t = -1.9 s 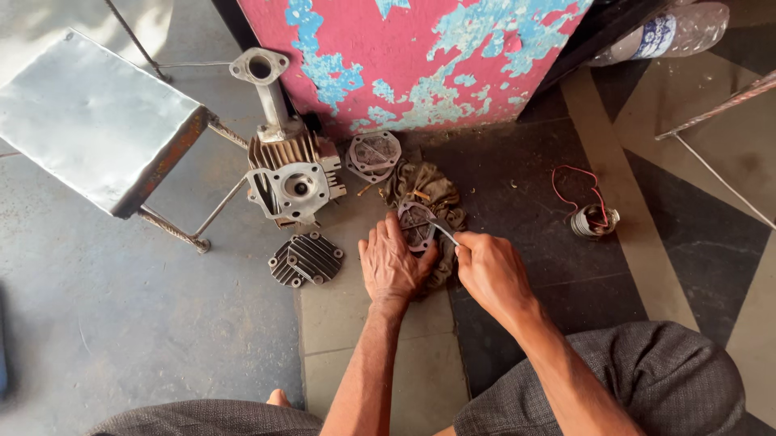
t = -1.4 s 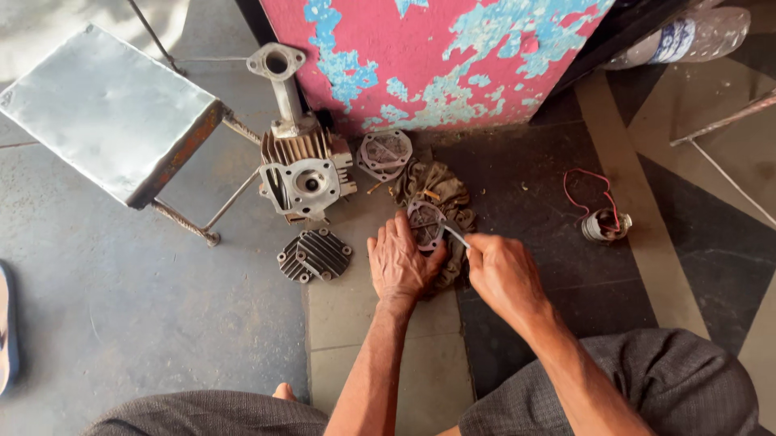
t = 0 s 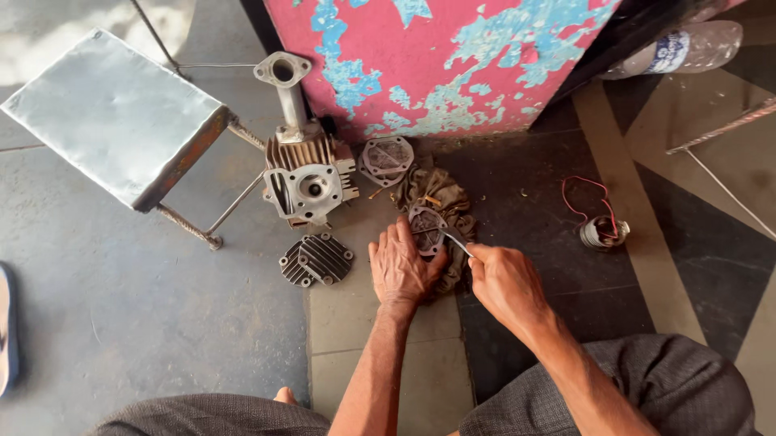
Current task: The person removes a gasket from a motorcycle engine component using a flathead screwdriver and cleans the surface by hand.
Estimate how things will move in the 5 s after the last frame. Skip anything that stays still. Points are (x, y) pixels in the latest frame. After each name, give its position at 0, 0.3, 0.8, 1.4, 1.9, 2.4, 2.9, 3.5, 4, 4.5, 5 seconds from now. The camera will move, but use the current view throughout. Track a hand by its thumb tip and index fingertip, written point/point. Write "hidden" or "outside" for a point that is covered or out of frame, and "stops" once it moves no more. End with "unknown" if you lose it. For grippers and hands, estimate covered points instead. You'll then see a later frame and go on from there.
flat metal scraping tool: (458, 242) (457, 244) (457, 245) (455, 244) (449, 221) (465, 248) (458, 246) stops
right hand: (471, 255)/(467, 246) (471, 257)/(468, 248) (474, 260)/(469, 251) (468, 259)/(466, 244) (467, 231)/(466, 221) (484, 267)/(481, 257) (476, 259)/(473, 251) (476, 257)/(472, 247) stops

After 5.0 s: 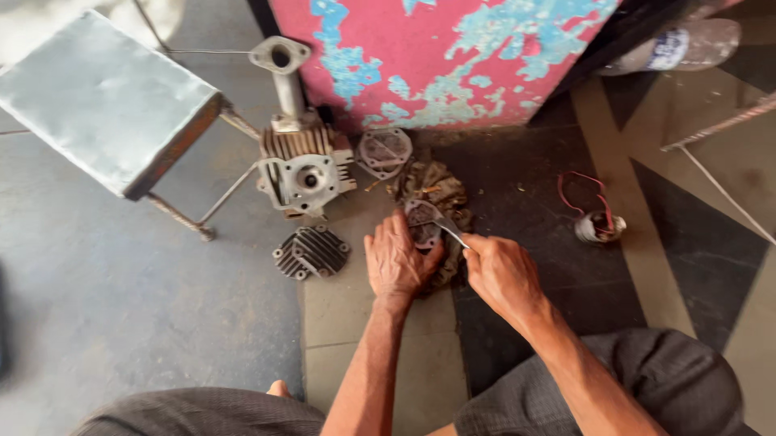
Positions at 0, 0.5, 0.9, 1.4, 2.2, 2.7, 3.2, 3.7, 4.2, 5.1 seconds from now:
flat metal scraping tool: (453, 235) (455, 238) (456, 239) (457, 239) (449, 223) (457, 228) (454, 221) (456, 220) (484, 217) (488, 234)
silver engine cover with cross ribs: (422, 224) (423, 223) (423, 223) (424, 224) (422, 224) (422, 225) (425, 226) (426, 225) (425, 227) (440, 218)
left hand: (441, 244)/(403, 212) (440, 241)/(402, 211) (440, 243)/(403, 211) (440, 243)/(402, 211) (440, 244)/(403, 215) (439, 244)/(400, 214) (441, 244)/(403, 215) (441, 248)/(402, 216) (441, 248)/(405, 217) (450, 254)/(439, 191)
right hand: (469, 252)/(465, 239) (469, 254)/(465, 241) (470, 254)/(468, 242) (470, 248)/(467, 237) (466, 243)/(462, 232) (469, 238)/(464, 223) (473, 235)/(466, 221) (472, 232)/(465, 218) (503, 236)/(499, 229) (489, 242)/(484, 228)

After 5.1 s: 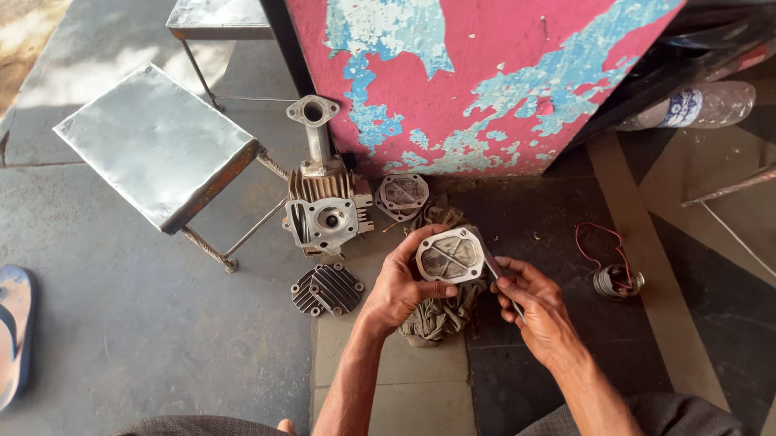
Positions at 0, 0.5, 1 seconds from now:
flat metal scraping tool: (498, 274) (504, 292) (504, 292)

